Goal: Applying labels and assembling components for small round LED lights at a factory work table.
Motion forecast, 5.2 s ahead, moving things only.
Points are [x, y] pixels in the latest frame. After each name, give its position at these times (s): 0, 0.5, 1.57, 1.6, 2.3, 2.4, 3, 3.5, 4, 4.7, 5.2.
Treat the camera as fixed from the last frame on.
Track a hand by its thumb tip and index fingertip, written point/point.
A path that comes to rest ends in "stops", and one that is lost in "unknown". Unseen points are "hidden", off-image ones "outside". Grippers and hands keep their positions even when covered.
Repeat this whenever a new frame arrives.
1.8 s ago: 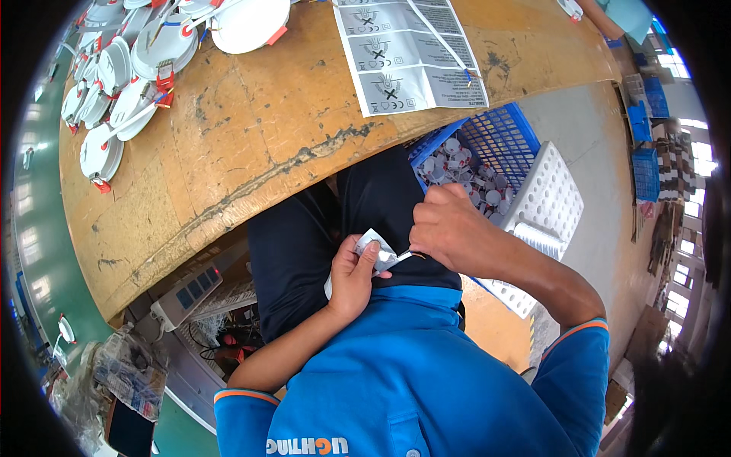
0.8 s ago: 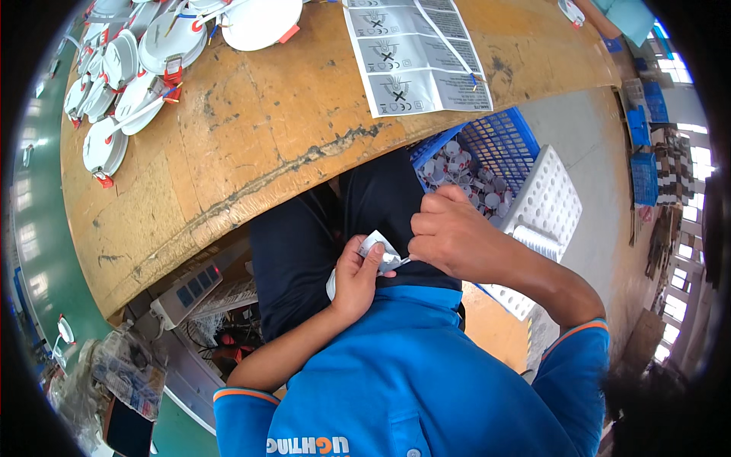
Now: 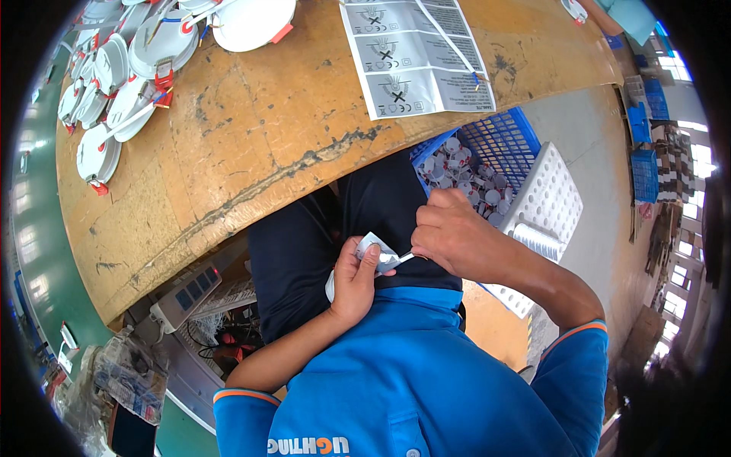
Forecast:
round white LED downlight with labeled cable: [331, 288] [353, 291] [359, 304] [359, 305] [349, 305] [348, 306] [349, 305] [365, 291] stops
thin metal pick tool: [408, 254] [416, 225] [351, 272] [349, 274] [332, 281] [331, 282] [335, 281] [355, 274] stops
left hand: [374, 245]/[380, 245] [372, 234]/[374, 239] [304, 257]/[313, 239] [298, 262]/[310, 244] [284, 264]/[300, 261] [282, 265]/[298, 263] [287, 265]/[303, 258] [301, 261]/[318, 253] stops
right hand: [422, 254]/[431, 251] [430, 222]/[434, 223] [369, 274]/[367, 276] [366, 277]/[364, 278] [349, 286]/[353, 283] [349, 287]/[352, 284] [350, 285]/[355, 285] [371, 279]/[374, 280] stops

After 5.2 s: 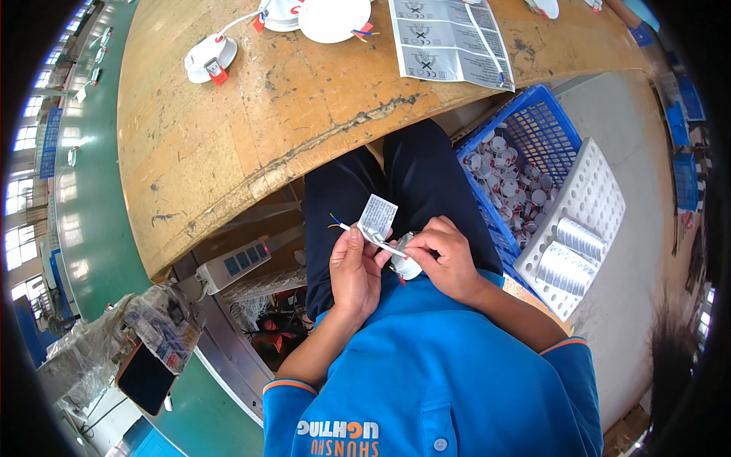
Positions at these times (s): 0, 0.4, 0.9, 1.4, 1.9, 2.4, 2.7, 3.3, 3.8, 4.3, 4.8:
round white LED downlight with labeled cable: [405, 260] [402, 263] [400, 267] [395, 266] [368, 228] [389, 256] [394, 254] [388, 216] [396, 249] [401, 255] [388, 254]
thin metal pick tool: [400, 249] [391, 243] [387, 243] hidden hidden hidden [381, 228] hidden hidden hidden hidden
left hand: [353, 230]/[370, 222] [354, 231]/[372, 225] [357, 231]/[373, 234] [355, 231]/[369, 233] [356, 220]/[368, 223] [353, 228]/[365, 226] [360, 224]/[367, 228] [372, 218]/[377, 222] [362, 215]/[373, 221] [368, 219]/[377, 223] [354, 222]/[364, 229]
right hand: [412, 252]/[415, 250] [405, 255]/[408, 251] [399, 253]/[406, 252] [397, 254]/[403, 249] [384, 236]/[387, 230] [388, 242]/[394, 240] [392, 235]/[396, 233] [386, 222]/[391, 219] [395, 229]/[399, 227] [400, 238]/[404, 234] [386, 233]/[392, 236]

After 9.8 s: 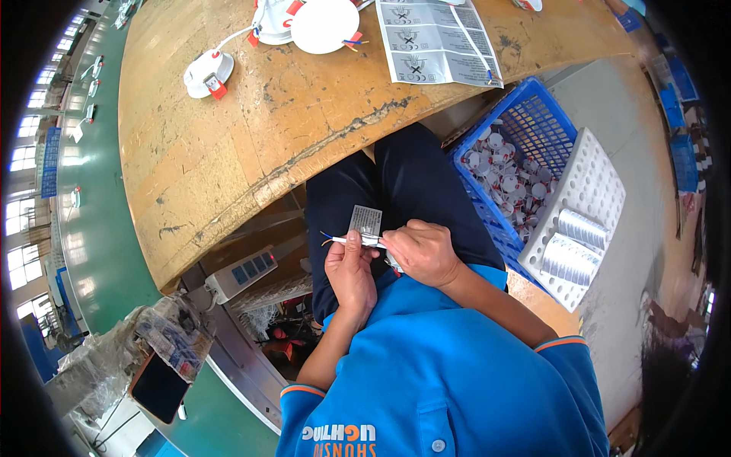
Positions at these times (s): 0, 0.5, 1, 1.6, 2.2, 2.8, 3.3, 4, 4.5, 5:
round white LED downlight with labeled cable: [394, 260] [392, 257] [392, 253] [396, 251] [400, 248] [396, 233] [405, 265] [398, 268] [412, 252] [380, 257]
thin metal pick tool: [378, 238] [377, 234] [377, 230] [379, 230] [385, 226] [425, 213] hidden hidden [506, 209] [479, 217]
left hand: [349, 232]/[360, 235] [354, 233]/[362, 235] [354, 233]/[361, 235] [354, 234]/[361, 236] [351, 237]/[359, 238] [355, 249]/[357, 243] [360, 260]/[335, 244] [391, 205]/[393, 205] [436, 204]/[439, 204] [433, 222]/[435, 221]
right hand: [389, 243]/[393, 239] [390, 240]/[391, 236] [388, 234]/[400, 237] [390, 232]/[403, 236] [401, 226]/[411, 228] [428, 231]/[427, 224] [401, 243]/[400, 242] [403, 247]/[396, 249] [495, 225]/[494, 212] [480, 223]/[482, 217]

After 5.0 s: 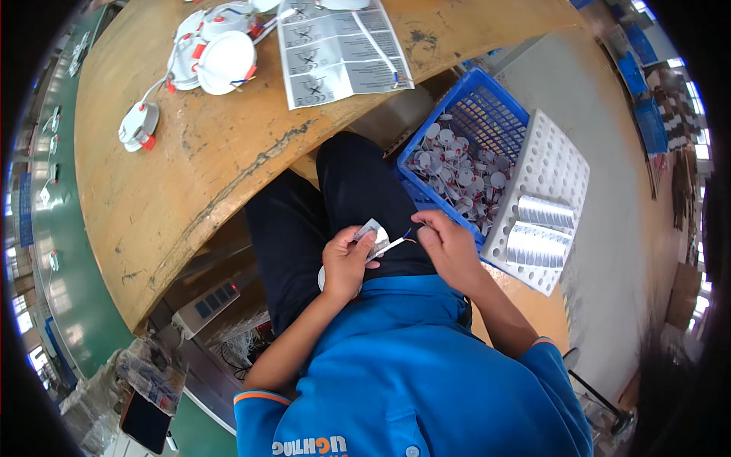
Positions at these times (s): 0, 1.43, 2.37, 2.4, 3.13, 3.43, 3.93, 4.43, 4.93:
round white LED downlight with labeled cable: [327, 278] [322, 274] [351, 283] [351, 283] [321, 275] stops
thin metal pick tool: [420, 225] [385, 236] [386, 222] [386, 219] [386, 238] [390, 241] [389, 239] [385, 240] [381, 239]
left hand: [375, 236]/[378, 234] [361, 223]/[367, 231] [367, 241]/[370, 237] stops
right hand: [421, 231]/[423, 224] [396, 240]/[399, 235] [406, 223]/[399, 218] [406, 222]/[398, 218] [400, 232]/[405, 233] [404, 238]/[407, 237] [407, 234]/[410, 234] [407, 236]/[408, 235] [401, 231]/[401, 233]

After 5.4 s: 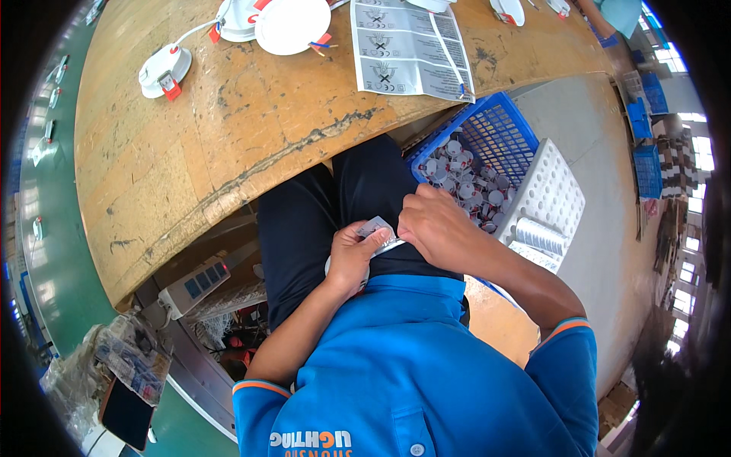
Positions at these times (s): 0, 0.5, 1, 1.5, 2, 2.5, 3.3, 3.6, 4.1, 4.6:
round white LED downlight with labeled cable: [331, 268] [333, 269] [335, 270] [345, 273] [331, 270] [334, 272] [332, 273] [333, 274] [335, 269] [342, 254]
left hand: [388, 232]/[390, 232] [387, 231]/[390, 232] [387, 230]/[391, 229] [381, 228]/[387, 225] [387, 255]/[371, 224] [387, 258]/[372, 225] [385, 261]/[365, 226] [388, 260]/[371, 229] [384, 263]/[358, 223] [390, 264]/[388, 253]
right hand: [413, 234]/[414, 235] [417, 238]/[412, 237] [402, 239]/[407, 239] [418, 242]/[421, 239] [417, 245]/[420, 243] [407, 248]/[412, 246] stops

